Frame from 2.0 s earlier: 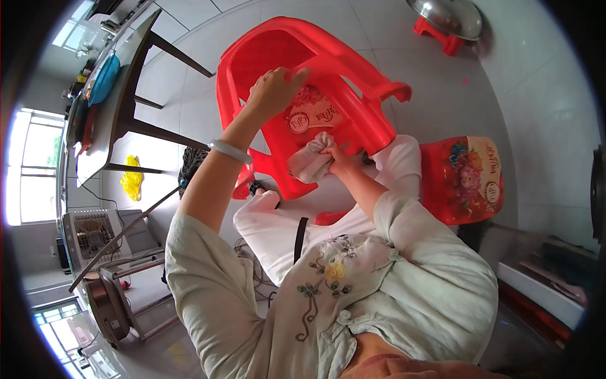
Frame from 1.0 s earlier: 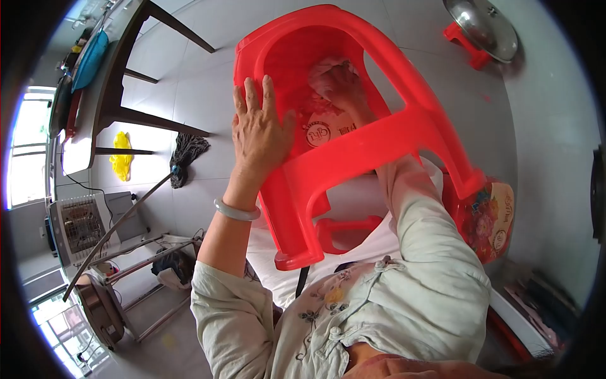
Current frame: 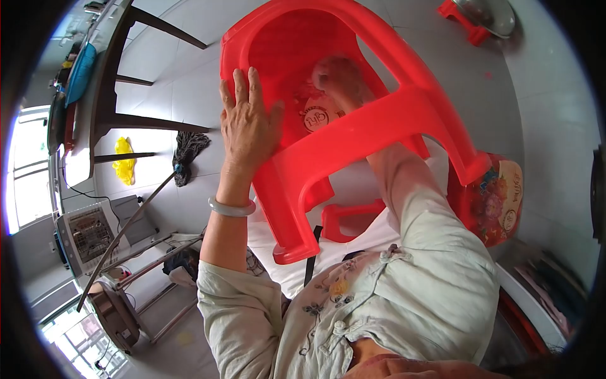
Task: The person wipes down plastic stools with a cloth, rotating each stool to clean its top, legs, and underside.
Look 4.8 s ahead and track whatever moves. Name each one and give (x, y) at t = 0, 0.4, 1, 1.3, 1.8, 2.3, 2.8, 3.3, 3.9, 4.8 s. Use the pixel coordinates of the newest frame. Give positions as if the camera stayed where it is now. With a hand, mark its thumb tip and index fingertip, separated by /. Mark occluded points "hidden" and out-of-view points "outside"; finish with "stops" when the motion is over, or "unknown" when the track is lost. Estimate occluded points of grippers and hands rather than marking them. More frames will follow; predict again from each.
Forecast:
red plastic stool with floral seat: (336, 128) (337, 125) (340, 114) (336, 106) (337, 115) (335, 122) (339, 109) (329, 108) (374, 125) (545, 214)
white cleaning cloth: (331, 74) (295, 125) (369, 118) (386, 154) (398, 120) (371, 169) (345, 211) (345, 186) (446, 197) (549, 273)
left hand: (277, 103)/(250, 71) (276, 102)/(251, 68) (271, 95)/(249, 63) (270, 94)/(250, 63) (271, 101)/(251, 64) (273, 100)/(251, 64) (268, 85)/(233, 64) (244, 80)/(250, 87) (203, 63)/(257, 56) (540, 180)/(550, 168)
right hand: (322, 76)/(324, 69) (288, 150)/(286, 138) (367, 129)/(363, 122) (395, 157)/(388, 146) (403, 134)/(402, 119) (314, 180)/(312, 175) (343, 202)/(337, 196) (378, 126)/(345, 121) (486, 164)/(472, 118) (571, 281)/(574, 274)

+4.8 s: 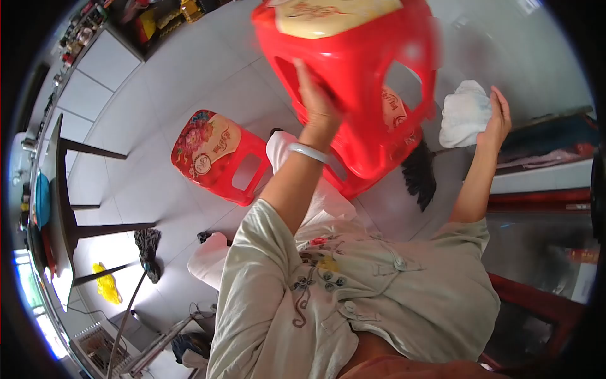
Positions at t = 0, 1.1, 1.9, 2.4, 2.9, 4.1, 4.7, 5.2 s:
red plastic stool with floral seat: (352, 71) (359, 130) (373, 135) (367, 132) (331, 105) (273, 84) (194, 124) (178, 152)
red plastic stool with floral seat: (218, 154) (218, 154) (208, 151) (210, 150) (166, 109) (173, 49) (111, 171) (115, 226)
red plastic stool with floral seat: (390, 128) hidden (326, 168) (319, 164) (290, 142) (270, 137) (211, 165) (205, 188)
white cleaning cloth: (465, 116) (439, 152) hidden hidden (338, 169) hidden (243, 125) (230, 148)
left hand: (292, 58)/(322, 44) (375, 168)/(370, 168) (186, 178)/(194, 182) (190, 183)/(197, 177) (139, 148)/(146, 139) (132, 90)/(139, 77) (104, 213)/(108, 201) (103, 268)/(104, 256)
right hand: (494, 94)/(493, 87) (461, 134)/(462, 133) (398, 170)/(392, 172) (394, 176)/(389, 181) (355, 143)/(344, 143) (319, 70)/(313, 75) (233, 104)/(236, 111) (217, 130)/(221, 141)

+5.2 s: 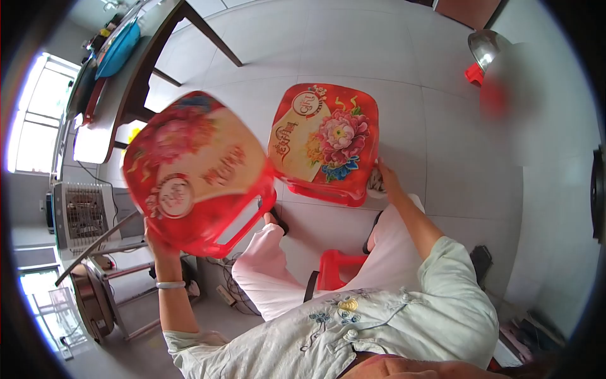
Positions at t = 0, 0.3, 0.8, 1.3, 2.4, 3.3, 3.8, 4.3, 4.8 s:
red plastic stool with floral seat: (324, 140) (324, 143) (323, 149) (325, 167) (335, 226) stops
red plastic stool with floral seat: (197, 175) (193, 172) (168, 210) (160, 210) (284, 149) (239, 187) (230, 183) (247, 197) (266, 178)
red plastic stool with floral seat: (322, 197) (318, 205) (312, 206) (312, 215) hidden hidden hidden hidden hidden
white cleaning cloth: (376, 183) (373, 203) (314, 95) (326, 112) (432, 188) (350, 224) (286, 270) (151, 122) (171, 171)
left hand: (149, 209)/(159, 192) (141, 209)/(149, 193) (132, 263)/(132, 247) (134, 266)/(133, 252) (215, 241)/(235, 207) (223, 242)/(242, 213) (228, 241)/(258, 218) (238, 243)/(268, 249) (232, 221)/(268, 218)
right hand: (380, 156)/(371, 165) (370, 180)/(369, 181) (299, 88)/(304, 74) (276, 131)/(282, 111) (440, 180)/(446, 160) (299, 238)/(277, 229) (272, 287)/(245, 281) (136, 167)/(130, 158) (176, 199)/(163, 188)

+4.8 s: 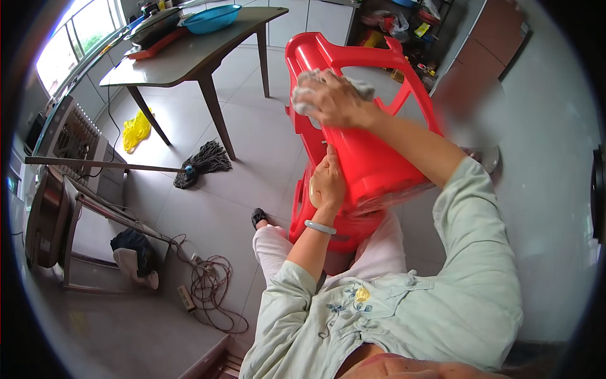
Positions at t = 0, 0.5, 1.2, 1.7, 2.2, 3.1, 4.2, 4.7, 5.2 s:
red plastic stool with floral seat: (365, 128) (364, 132) (363, 128) (368, 124) (366, 123) (372, 124) (367, 131) (373, 116) (377, 126)
white cleaning cloth: (327, 93) (322, 87) (415, 135) (405, 50) (343, 56) (405, 77) (326, 85) (381, 161) (416, 140)
left hand: (329, 148)/(340, 165) (328, 148)/(336, 170) (325, 157)/(340, 158) (324, 161)/(339, 175) (325, 155)/(339, 170) (327, 154)/(334, 147) (324, 156)/(335, 174) (318, 161)/(334, 176) (322, 166)/(338, 166)
right hand: (308, 112)/(301, 102) (301, 101)/(295, 89) (412, 161)/(411, 147) (404, 54)/(405, 43) (323, 68)/(315, 64) (407, 77)/(401, 69) (305, 104)/(300, 98) (377, 193)/(372, 182) (444, 157)/(433, 148)

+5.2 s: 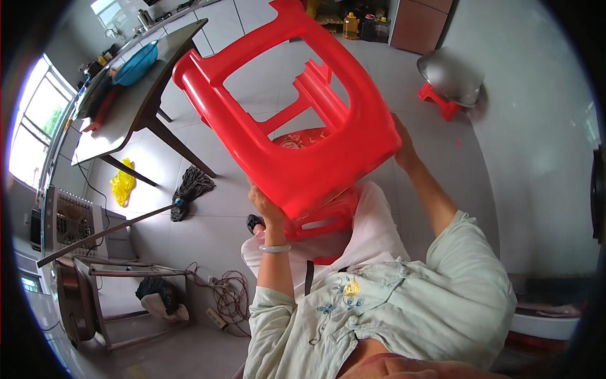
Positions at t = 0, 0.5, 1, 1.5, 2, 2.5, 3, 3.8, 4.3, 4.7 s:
red plastic stool with floral seat: (294, 114) (308, 113) (290, 119) (282, 120) (266, 121) (278, 114) (286, 121) (293, 116) stops
white cleaning cloth: (325, 119) (359, 80) (305, 119) (228, 127) (213, 61) (240, 129) (351, 94) (232, 57) (288, 25) (234, 72)
left hand: (247, 180)/(268, 171) (287, 187)/(278, 181) (250, 164)/(265, 154) (256, 156)/(272, 153) (255, 160)/(275, 163) (258, 159)/(274, 158) (255, 159)/(277, 155) (252, 163)/(274, 159) (250, 161)/(270, 152) (251, 163)/(271, 156)
right hand: (391, 114)/(378, 107) (340, 94)/(339, 88) (292, 135)/(299, 112) (235, 149)/(224, 141) (204, 74)/(199, 71) (249, 160)/(235, 153) (358, 115)/(349, 99) (235, 64)/(224, 58) (291, 35)/(284, 28) (234, 84)/(226, 82)

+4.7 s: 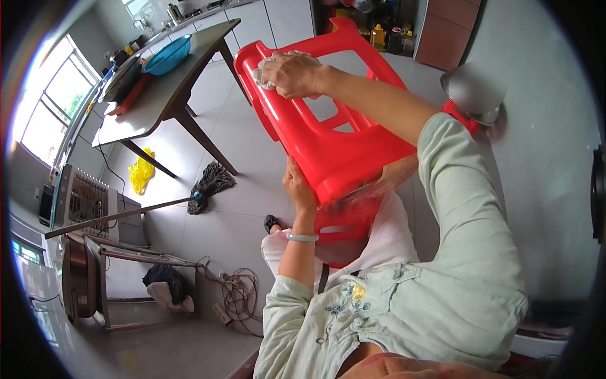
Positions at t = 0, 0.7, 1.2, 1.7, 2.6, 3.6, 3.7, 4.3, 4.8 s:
red plastic stool with floral seat: (331, 123) (334, 119) (332, 120) (358, 121) (356, 109) (362, 103) (363, 104) (361, 105) (361, 113)
white cleaning cloth: (276, 71) (321, 135) (382, 127) (411, 103) (364, 42) (367, 14) (374, 17) (404, 88) (400, 87)
left hand: (286, 159)/(305, 154) (285, 159)/(298, 150) (290, 156)/(298, 142) (316, 125)/(304, 120) (364, 147)/(354, 142) (362, 160)/(357, 151) (365, 157)/(356, 149) (367, 148)/(359, 144) (361, 134)/(352, 141)
right hand: (276, 82)/(268, 80) (304, 171)/(291, 165) (395, 152)/(385, 145) (420, 121)/(411, 112) (370, 49)/(365, 48) (364, 20)/(360, 16) (368, 23)/(366, 17) (407, 108)/(403, 95) (397, 109)/(393, 94)

